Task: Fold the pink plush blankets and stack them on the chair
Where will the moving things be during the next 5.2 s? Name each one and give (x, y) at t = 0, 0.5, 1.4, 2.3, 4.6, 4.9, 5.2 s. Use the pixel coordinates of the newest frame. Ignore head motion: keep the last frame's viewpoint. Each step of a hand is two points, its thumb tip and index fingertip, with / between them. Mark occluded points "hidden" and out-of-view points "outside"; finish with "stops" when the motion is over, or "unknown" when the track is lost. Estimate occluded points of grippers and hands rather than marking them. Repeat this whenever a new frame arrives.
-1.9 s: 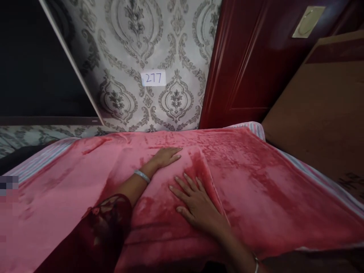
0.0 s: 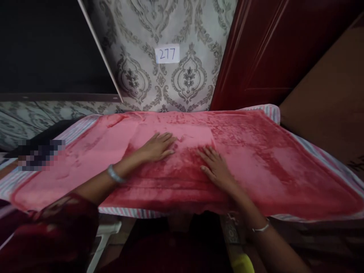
small folded pink plush blanket: (173, 155) (173, 155) (173, 155) (173, 155) (172, 166) stops
left hand: (174, 150)/(176, 138) (145, 161)/(146, 148) (122, 175)/(135, 160) (167, 172)/(168, 155) (142, 131)/(137, 130) (166, 137)/(162, 129) (166, 144)/(162, 135)
right hand: (200, 164)/(197, 150) (201, 168)/(197, 155) (226, 180)/(211, 163) (183, 172)/(179, 158) (212, 133)/(212, 128) (181, 136)/(182, 129) (183, 141)/(185, 135)

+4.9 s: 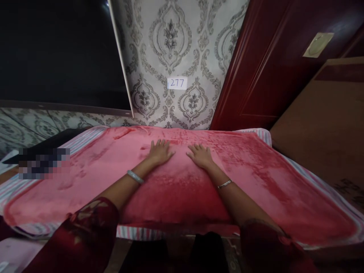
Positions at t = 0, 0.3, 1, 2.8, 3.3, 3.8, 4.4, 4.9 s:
small folded pink plush blanket: (178, 180) (178, 180) (178, 180) (181, 179) (180, 169) stops
right hand: (187, 152)/(188, 146) (189, 157)/(190, 151) (197, 153)/(198, 150) (217, 165)/(216, 155) (216, 163)/(214, 159) (217, 172)/(219, 164) (180, 175)/(181, 162) (180, 175)/(181, 161)

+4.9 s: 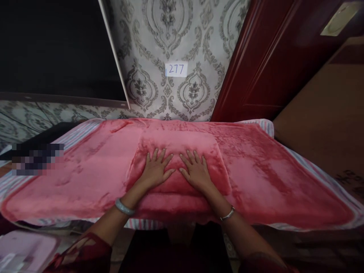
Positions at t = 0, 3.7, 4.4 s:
small folded pink plush blanket: (178, 161) (194, 175) (196, 170)
left hand: (173, 170)/(172, 155) (193, 140)/(185, 141) (190, 139)/(184, 144)
right hand: (180, 168)/(180, 155) (237, 183)/(236, 181) (238, 183)/(235, 180)

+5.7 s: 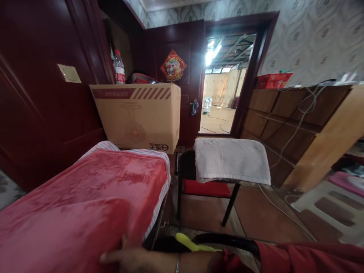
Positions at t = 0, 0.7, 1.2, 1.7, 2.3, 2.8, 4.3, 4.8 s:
small folded pink plush blanket: (63, 239) (112, 226) (238, 144) (232, 156) (232, 153) (237, 155) stops
right hand: (95, 270)/(105, 233) (182, 172)/(174, 159) unknown

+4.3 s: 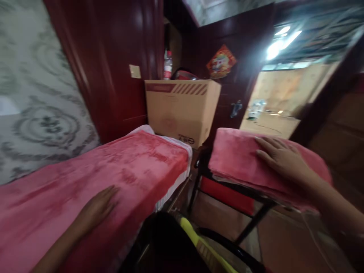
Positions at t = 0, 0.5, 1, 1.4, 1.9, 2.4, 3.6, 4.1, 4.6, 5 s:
large pink plush blanket: (74, 197) (74, 197) (74, 197) (74, 197) (74, 197) (74, 197) outside outside (3, 264) (12, 261)

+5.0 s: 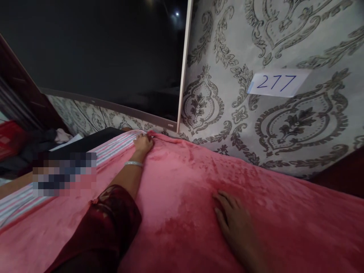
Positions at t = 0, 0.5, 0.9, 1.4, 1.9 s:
left hand: (151, 139)/(147, 138) (141, 136)/(140, 134) (161, 145)/(161, 141) (156, 139)/(153, 140) (186, 155)/(187, 149)

